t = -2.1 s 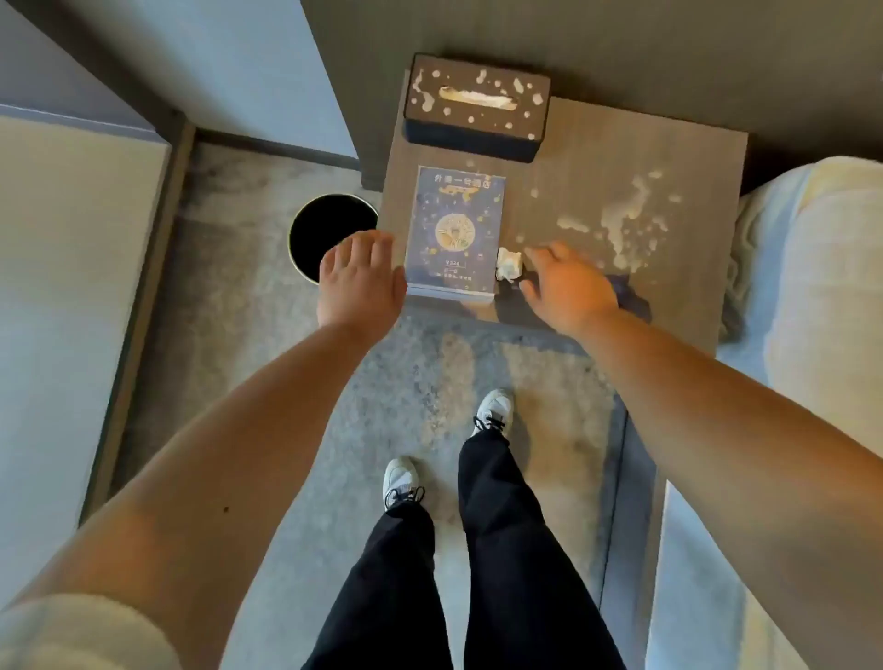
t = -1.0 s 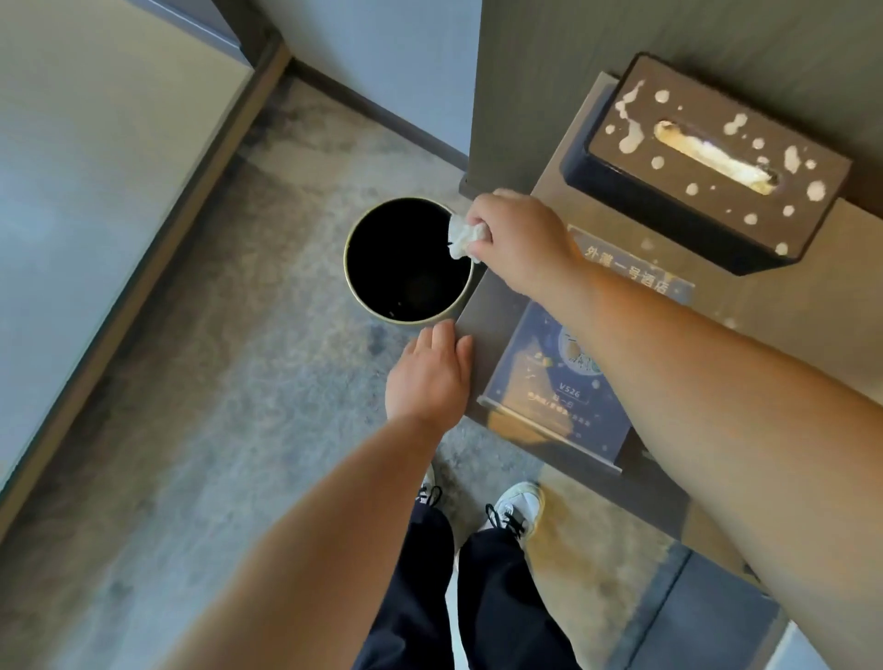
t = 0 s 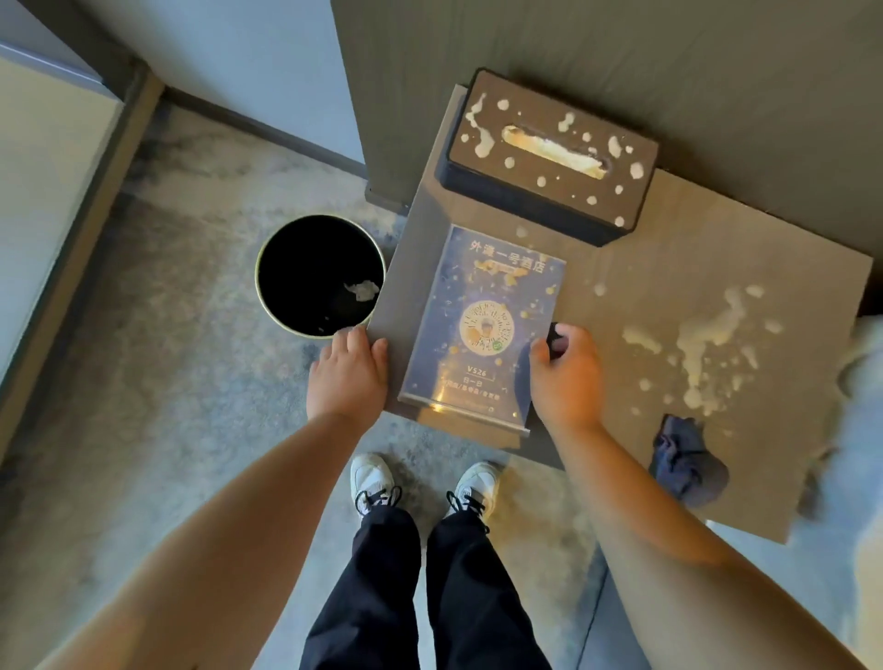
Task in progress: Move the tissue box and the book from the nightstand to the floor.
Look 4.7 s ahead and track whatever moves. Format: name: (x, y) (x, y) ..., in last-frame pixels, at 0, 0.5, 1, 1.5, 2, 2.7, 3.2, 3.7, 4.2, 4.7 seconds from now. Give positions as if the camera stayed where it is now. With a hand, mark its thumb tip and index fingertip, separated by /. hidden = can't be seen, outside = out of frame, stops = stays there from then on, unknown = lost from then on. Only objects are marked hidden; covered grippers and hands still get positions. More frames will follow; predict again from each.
blue book-like acrylic sign: (486, 329) (485, 328) (456, 325) (209, 487) (260, 564) (274, 524) (274, 522) (279, 530) stops
left hand: (378, 342)/(363, 343) (414, 316)/(407, 340) (383, 345)/(384, 363) (181, 557)/(193, 566) (258, 606)/(265, 608) (266, 556)/(275, 557) (267, 554)/(276, 553) (222, 591)/(234, 595) outside outside/(167, 641)
right hand: (540, 337)/(553, 327) (544, 344)/(533, 345) (518, 322)/(509, 329) (259, 436)/(268, 445) (275, 527)/(280, 532) (282, 496)/(290, 498) (283, 494)/(291, 496) (257, 515)/(266, 500) (177, 648)/(193, 599) (266, 608)/(274, 543)

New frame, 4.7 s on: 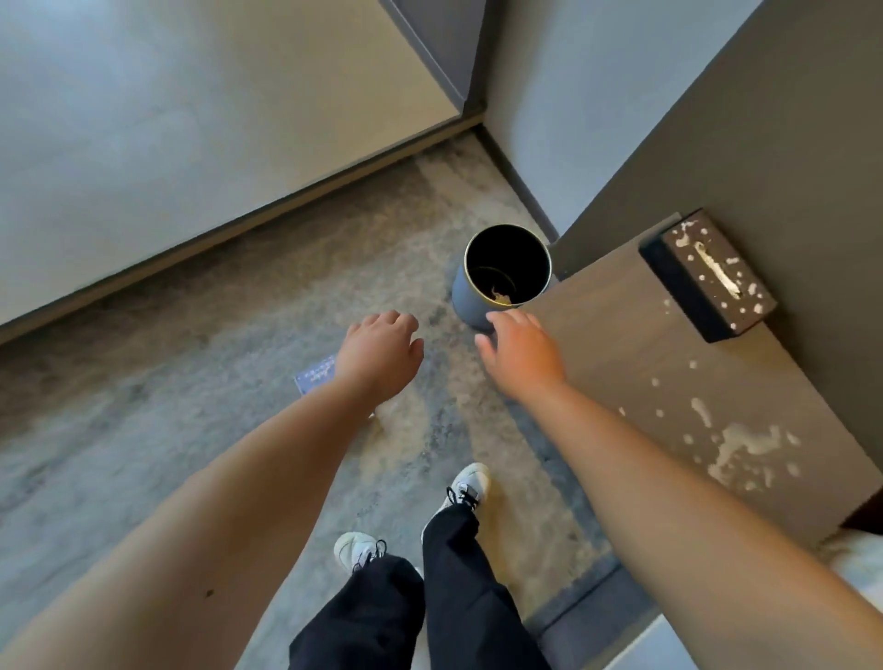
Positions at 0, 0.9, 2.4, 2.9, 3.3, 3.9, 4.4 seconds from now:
dark brown tissue box: (711, 273) (711, 273) (413, 277) (400, 345) (398, 357) stops
left hand: (420, 336)/(412, 323) (671, 266)/(661, 226) (387, 319)/(357, 283) (384, 378)/(363, 362) (386, 387)/(366, 375) (384, 390)/(368, 378) (380, 381)/(366, 366)
right hand: (482, 334)/(491, 318) (726, 325)/(759, 321) (448, 301)/(467, 251) (425, 362)/(428, 328) (422, 369)/(426, 338) (422, 371)/(428, 344) (421, 350)/(436, 322)

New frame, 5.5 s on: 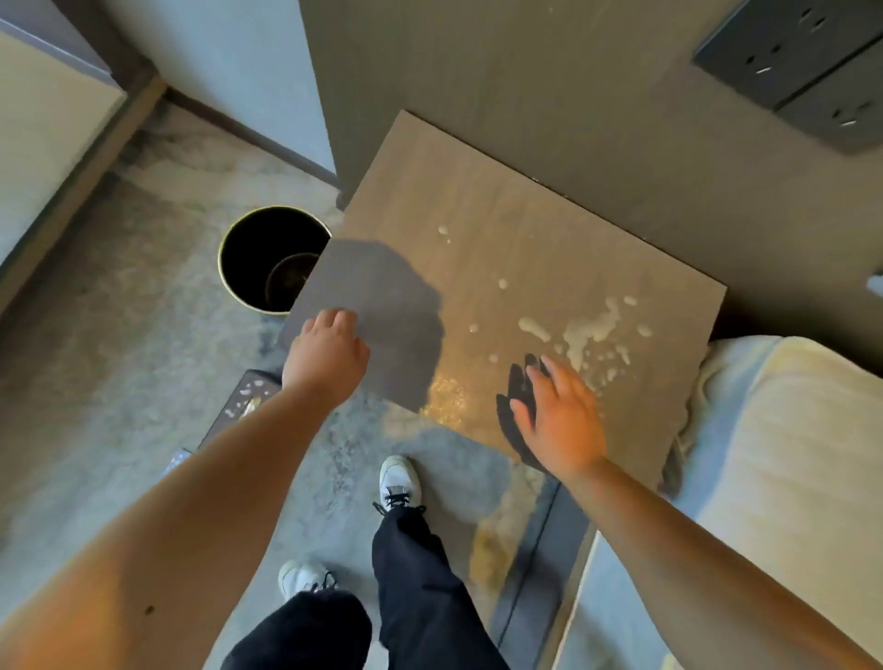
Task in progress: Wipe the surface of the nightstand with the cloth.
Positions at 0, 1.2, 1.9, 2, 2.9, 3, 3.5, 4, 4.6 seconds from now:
dark blue-gray cloth: (521, 407) (414, 281) (487, 283) (449, 342) (551, 288) (509, 331) (437, 412) (670, 261) (538, 337)
left hand: (355, 340)/(347, 321) (359, 305)/(332, 271) stops
right hand: (518, 399)/(534, 371) (417, 286)/(422, 292) (482, 283)/(485, 289) (443, 347)/(446, 354) (552, 280)/(556, 281) (502, 338)/(504, 343) (434, 425)/(435, 427) (663, 263)/(675, 257) (529, 342)/(532, 347)

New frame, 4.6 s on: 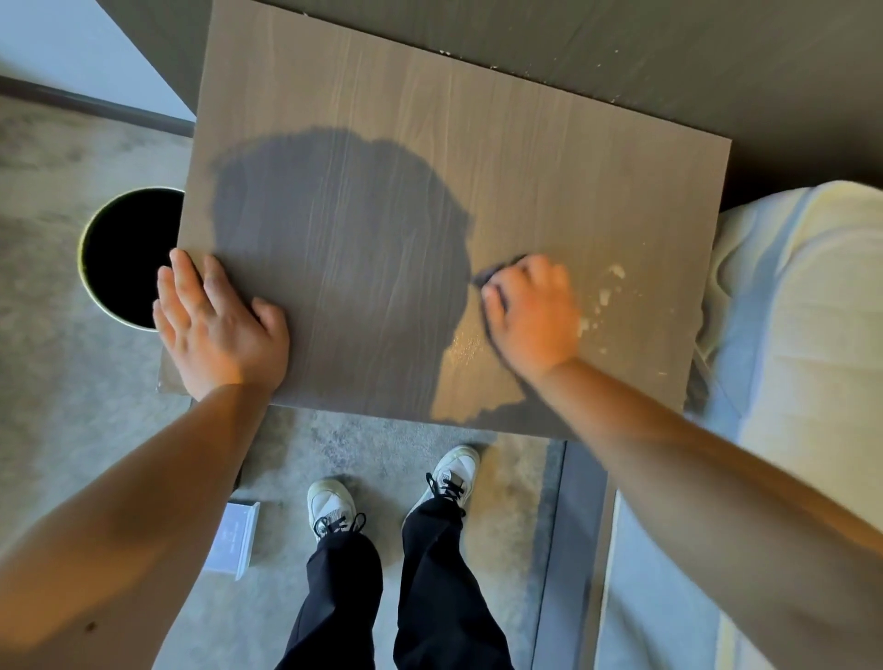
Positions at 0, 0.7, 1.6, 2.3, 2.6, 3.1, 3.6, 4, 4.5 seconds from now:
dark blue-gray cloth: (502, 276) (682, 200) (357, 443) (491, 397) (482, 384) (435, 348) (535, 350) (637, 348) (382, 387)
right hand: (493, 287)/(499, 290) (674, 194)/(683, 192) (353, 455)/(355, 453) (484, 415)/(487, 411) (497, 361)/(489, 368) (396, 379)/(412, 348) (538, 338)/(538, 322) (644, 347)/(653, 334) (389, 406)/(368, 395)

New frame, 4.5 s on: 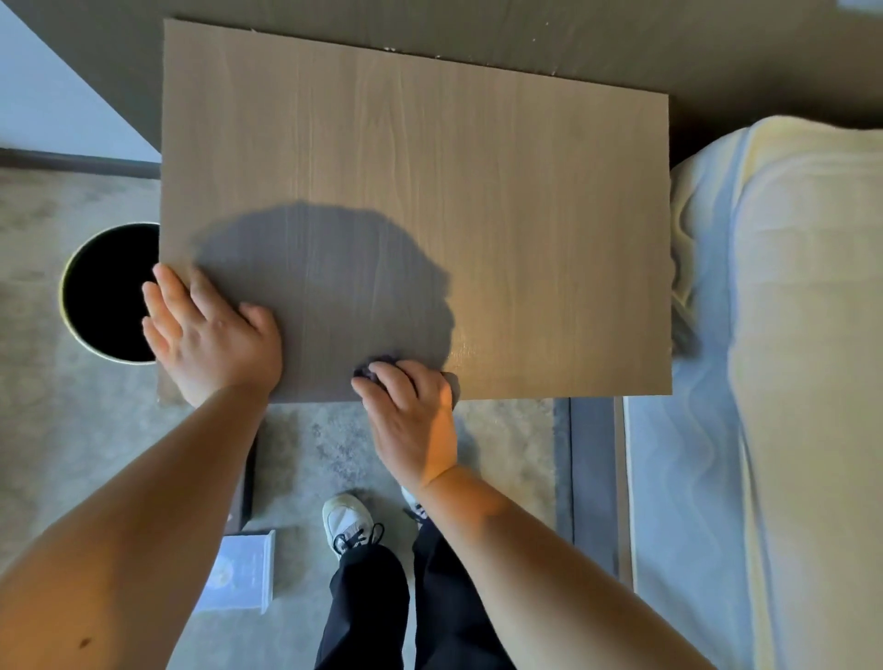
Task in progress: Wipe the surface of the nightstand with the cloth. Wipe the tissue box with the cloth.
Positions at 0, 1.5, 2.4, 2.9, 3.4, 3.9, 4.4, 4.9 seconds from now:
dark brown tissue box: (243, 495) (243, 495) (210, 486) (210, 481) (213, 483) (213, 490) (212, 485) (216, 480)
dark blue-gray cloth: (379, 370) (255, 520) (252, 425) (183, 511) (196, 452) (191, 472) (223, 531) (222, 520)
left hand: (244, 312)/(187, 274) (263, 615)/(261, 601) (238, 521)/(205, 520) (228, 518)/(202, 523) (229, 520)/(202, 521) (230, 521)/(199, 523) (188, 537)/(212, 520) (195, 524)/(223, 514)
right hand: (388, 387)/(366, 380) (257, 523)/(236, 518) (234, 427)/(223, 418) (178, 519)/(165, 517) (192, 459)/(193, 447) (174, 480)/(170, 468) (235, 532)/(228, 529) (229, 526)/(226, 518)

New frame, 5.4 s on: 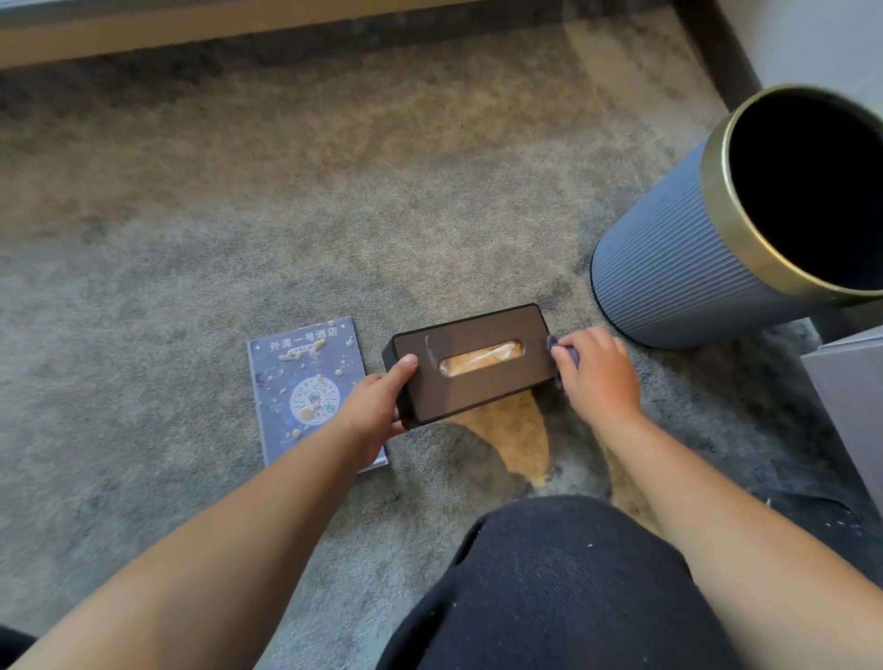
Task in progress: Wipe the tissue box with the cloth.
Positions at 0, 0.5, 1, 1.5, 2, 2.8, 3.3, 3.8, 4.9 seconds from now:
dark brown tissue box: (475, 362) (477, 360) (481, 357) (469, 362) (483, 357) (479, 348) (480, 194) hidden hidden
dark blue-gray cloth: (563, 354) (556, 355) (410, 347) (476, 323) (567, 342) (579, 385) (720, 300) hidden hidden
left hand: (414, 357)/(422, 375) (419, 353)/(427, 373) (430, 385)/(435, 378) (426, 386)/(426, 374) (431, 373)/(423, 372) (429, 350)/(422, 360) (327, 183)/(346, 232) unknown
right hand: (557, 349)/(563, 348) (555, 356)/(561, 360) (410, 365)/(414, 357) (470, 325)/(474, 322) (556, 309)/(558, 310) (566, 347)/(567, 339) (716, 190)/(709, 197) unknown

